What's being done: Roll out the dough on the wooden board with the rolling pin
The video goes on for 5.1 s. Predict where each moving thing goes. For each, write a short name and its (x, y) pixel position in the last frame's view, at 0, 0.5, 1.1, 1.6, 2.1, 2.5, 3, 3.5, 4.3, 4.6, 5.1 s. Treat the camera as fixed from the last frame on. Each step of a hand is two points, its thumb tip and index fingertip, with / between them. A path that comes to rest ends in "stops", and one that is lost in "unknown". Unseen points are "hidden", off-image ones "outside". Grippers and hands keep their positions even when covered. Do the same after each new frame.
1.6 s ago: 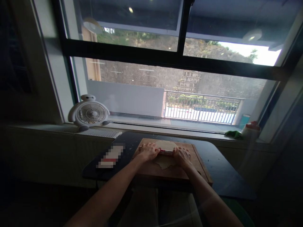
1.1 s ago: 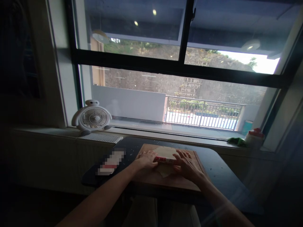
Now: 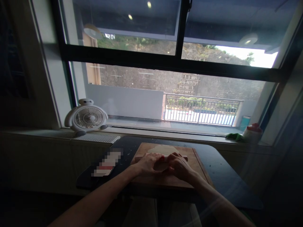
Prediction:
wooden rolling pin with red label: (162, 158) (162, 158) (162, 158) (163, 158) (162, 157) (158, 153) (160, 153) (161, 156) (162, 156) (161, 158) (162, 153)
left hand: (163, 173)/(165, 157) (165, 167)/(163, 169) (162, 169)/(159, 168) (161, 162)/(159, 165) (161, 163)/(160, 164) (160, 153)/(159, 154) (163, 150)/(159, 153) (163, 152)/(158, 157) (160, 160)/(160, 153) (162, 157)/(161, 154) (161, 156)/(161, 152)
right hand: (169, 168)/(169, 168) (168, 169)/(170, 171) (170, 162)/(171, 164) (171, 162)/(170, 165) (169, 163)/(169, 165) (169, 152)/(171, 156) (171, 148)/(171, 151) (173, 152)/(173, 155) (169, 151)/(171, 155) (168, 154)/(169, 156) (171, 146)/(171, 150)

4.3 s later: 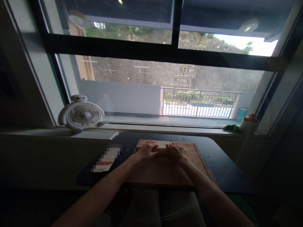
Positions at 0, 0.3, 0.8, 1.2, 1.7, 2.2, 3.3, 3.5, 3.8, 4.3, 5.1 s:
wooden rolling pin with red label: (160, 150) (160, 152) (160, 147) (161, 144) (160, 142) (162, 142) (163, 157) (163, 158) (163, 159) (164, 160) (166, 162)
sheet of pale dough: (162, 148) (162, 149) (162, 146) (163, 144) (163, 141) (166, 142) (167, 157) (166, 158) (168, 159) (168, 160) (169, 162)
left hand: (158, 154)/(158, 147) (160, 151)/(159, 148) (160, 150)/(159, 146) (160, 141)/(157, 143) (160, 138)/(156, 140) (162, 147)/(161, 142) (164, 163)/(164, 156) (164, 164)/(164, 157) (162, 165)/(159, 159) (162, 165)/(164, 155) (162, 162)/(165, 160)
right hand: (167, 145)/(170, 149) (166, 148)/(168, 150) (169, 140)/(169, 144) (169, 138)/(170, 143) (166, 136)/(169, 140) (170, 133)/(173, 140) (172, 149)/(174, 154) (174, 151)/(175, 156) (177, 154)/(178, 159) (177, 152)/(178, 157) (180, 167)/(176, 158)

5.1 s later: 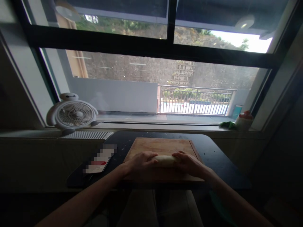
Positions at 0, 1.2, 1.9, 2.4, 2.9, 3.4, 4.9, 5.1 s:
wooden rolling pin with red label: (162, 161) (159, 155) (157, 165) (158, 161) (157, 162) (158, 160) (156, 158) (155, 162)
sheet of pale dough: (165, 161) (163, 148) (161, 155) stops
left hand: (157, 162)/(161, 159) (156, 140)/(156, 139) (151, 159)/(152, 161) (150, 154)/(149, 157) (149, 154)/(148, 155) (149, 148)/(149, 150) (150, 148)/(148, 147) (150, 156)/(149, 151)
right hand: (177, 165)/(172, 157) (174, 150)/(173, 156) (173, 157)/(174, 162) (172, 158)/(169, 155) (172, 158)/(170, 153) (171, 153)/(170, 150) (167, 147)/(167, 146) (167, 156)/(166, 154)

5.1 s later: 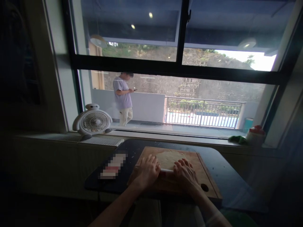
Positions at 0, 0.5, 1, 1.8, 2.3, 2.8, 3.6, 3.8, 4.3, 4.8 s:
left hand: (159, 164)/(158, 160) (161, 158)/(158, 154) (161, 161)/(159, 156) (160, 162)/(159, 162) (161, 170)/(160, 164) (157, 162)/(156, 164) stops
right hand: (176, 166)/(175, 164) (176, 155)/(176, 155) (177, 161)/(177, 162) (172, 156)/(172, 158) (174, 175)/(171, 165) (170, 160)/(169, 161) (174, 168)/(174, 163) (173, 167)/(174, 162) (175, 168)/(175, 162) (171, 155)/(173, 160)

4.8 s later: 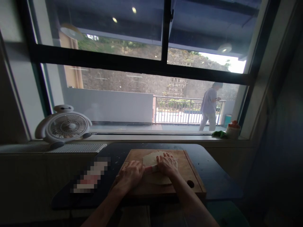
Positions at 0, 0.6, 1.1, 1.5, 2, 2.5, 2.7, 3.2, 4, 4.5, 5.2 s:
wooden rolling pin with red label: (149, 169) (150, 169) (151, 171) (153, 174) (151, 172) (153, 171) (153, 171) (153, 171) (154, 173) (153, 175) (154, 176)
left hand: (144, 165)/(143, 168) (145, 166)/(143, 167) (147, 166)/(144, 168) (147, 167)/(145, 169) (148, 166)/(145, 168) (149, 163)/(147, 161) (150, 164)/(148, 163) (150, 163)/(148, 165) (151, 163)/(149, 159) (150, 167)/(148, 164) (151, 169)/(150, 166)
right hand: (158, 157)/(160, 161) (158, 155)/(161, 159) (161, 163)/(162, 163) (164, 170)/(164, 164) (163, 160)/(164, 162) (161, 164)/(164, 166) (162, 165)/(164, 166) (164, 164)/(165, 168) (166, 166)/(167, 171) stops

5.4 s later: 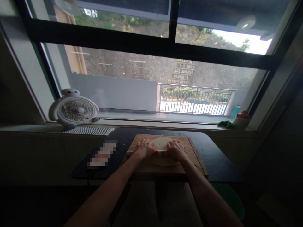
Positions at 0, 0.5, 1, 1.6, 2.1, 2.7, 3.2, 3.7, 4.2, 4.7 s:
wooden rolling pin with red label: (158, 153) (159, 158) (159, 154) (160, 153) (157, 156) (156, 160) (161, 154) (158, 156) (160, 155) (160, 150)
left hand: (156, 144)/(154, 144) (155, 153)/(155, 147) (158, 144)/(155, 138) (160, 141)/(157, 136) (155, 147)/(152, 140) (151, 150)/(150, 144) (161, 142)/(158, 137) (155, 148)/(154, 143) (157, 148)/(155, 143) (158, 142)/(155, 142)
right hand: (169, 144)/(170, 147) (170, 157)/(169, 153) (165, 160)/(166, 153) (168, 155)/(167, 153) (165, 161)/(164, 155) (164, 168)/(162, 159) (170, 158)/(169, 155) (169, 156)/(168, 156) (171, 153)/(171, 157) (171, 142)/(172, 145)

